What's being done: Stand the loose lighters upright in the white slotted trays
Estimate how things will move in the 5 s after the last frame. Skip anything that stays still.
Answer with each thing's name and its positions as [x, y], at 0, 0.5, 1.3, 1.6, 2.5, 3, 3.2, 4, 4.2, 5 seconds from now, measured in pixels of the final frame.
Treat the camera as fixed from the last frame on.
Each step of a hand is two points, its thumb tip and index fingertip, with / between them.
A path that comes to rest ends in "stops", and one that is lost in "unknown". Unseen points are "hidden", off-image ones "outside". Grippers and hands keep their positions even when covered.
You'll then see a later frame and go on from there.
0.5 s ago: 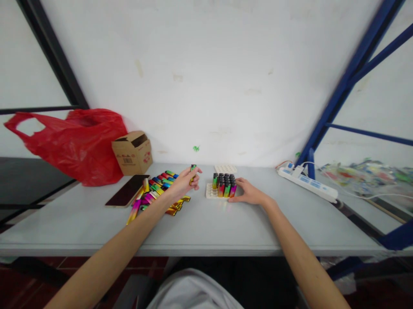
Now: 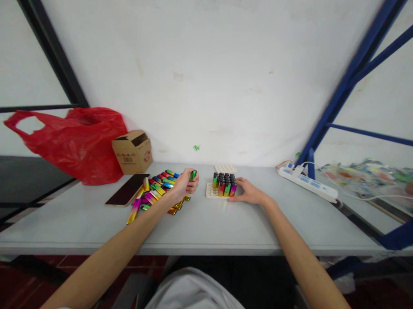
green and gold lighter: [193, 177] [197, 177] [212, 182] stops
blue and gold lighter: [172, 174] [172, 174] [172, 174] [172, 174] [179, 176] [183, 177] [186, 171] [198, 175] [197, 177] [196, 180]
left hand: [195, 171]/[193, 181] [198, 168]/[200, 177] [212, 181]/[213, 178] [215, 186]/[217, 182] [187, 179]/[190, 173] [187, 183]/[187, 180] [193, 175]/[191, 173] [204, 171]/[200, 177] [204, 171]/[202, 178] [198, 175]/[197, 182]

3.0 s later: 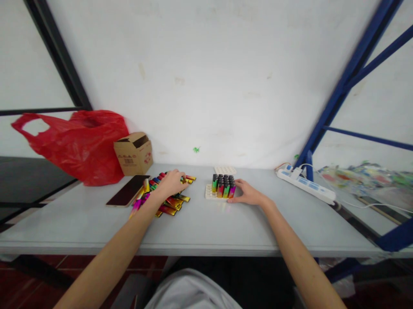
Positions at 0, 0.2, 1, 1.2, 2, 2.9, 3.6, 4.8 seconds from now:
blue and gold lighter: [183, 179] [186, 172] [197, 176] [197, 178] [196, 182] [198, 182] [212, 186] [214, 188]
left hand: [186, 184]/[187, 181] [193, 176]/[191, 174] [204, 173]/[200, 178] [204, 172]/[201, 179] [197, 176]/[197, 183] [203, 177]/[202, 179] [214, 188]/[213, 183] [188, 183]/[179, 177]

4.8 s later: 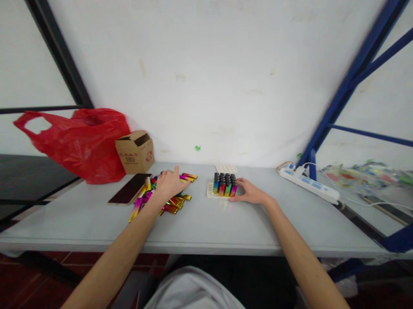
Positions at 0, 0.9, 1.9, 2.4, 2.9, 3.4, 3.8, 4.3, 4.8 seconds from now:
blue and gold lighter: hidden [197, 175] [191, 177] [211, 188] [214, 188] [215, 192] stops
red and gold lighter: [190, 177] [190, 177] [190, 177] [190, 177] [190, 177] [190, 177] [197, 177] [197, 170] [196, 175]
left hand: [190, 182]/[180, 176] [203, 178]/[196, 162] [195, 169]/[193, 179] [214, 185]/[213, 185] [217, 190]/[218, 185] [195, 176]/[192, 169] [193, 179]/[196, 179] [204, 169]/[201, 172] [211, 171]/[203, 182]

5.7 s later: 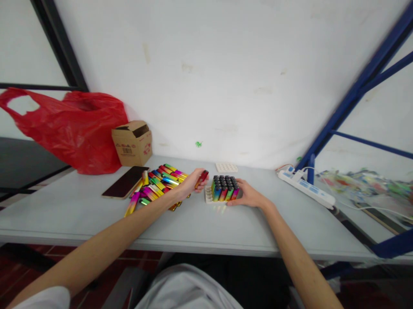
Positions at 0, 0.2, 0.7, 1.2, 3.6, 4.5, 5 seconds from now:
red and gold lighter: [202, 179] [207, 176] [208, 178] [210, 182] stops
left hand: [207, 172]/[206, 180] [210, 176]/[208, 178] [211, 177]/[211, 175] [211, 184]/[210, 185] [201, 159]/[197, 168] [196, 169]/[196, 173] [201, 170]/[195, 178]

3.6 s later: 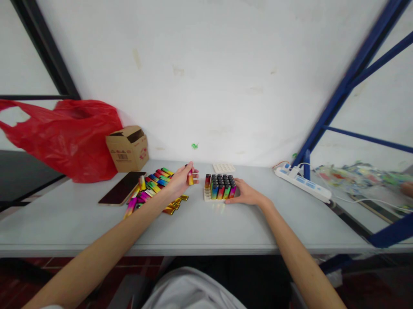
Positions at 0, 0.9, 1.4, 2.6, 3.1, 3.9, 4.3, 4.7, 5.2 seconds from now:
purple and gold lighter: [190, 176] [190, 177] [192, 180] [207, 183] stops
left hand: [197, 161]/[194, 171] [193, 171]/[193, 175] [198, 172]/[192, 180] [209, 180]/[210, 178] [206, 180]/[205, 175] [166, 181]/[171, 178] [166, 183]/[168, 180] [167, 182]/[170, 183] [174, 172]/[174, 174]

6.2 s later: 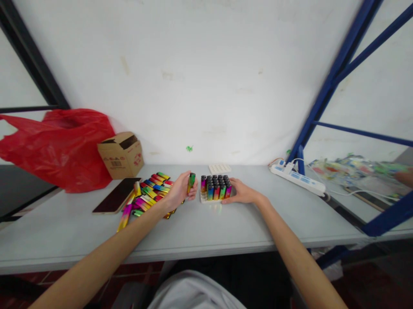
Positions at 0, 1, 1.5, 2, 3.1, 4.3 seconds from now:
green and gold lighter: [191, 182] [198, 186] [202, 186] stops
red and gold lighter: hidden hidden hidden [171, 184] [186, 182] [183, 177]
left hand: [194, 172]/[194, 186] [202, 182]/[199, 183] [204, 187]/[205, 184] [205, 190]/[205, 180] [187, 181]/[189, 183] [190, 174]/[182, 184]

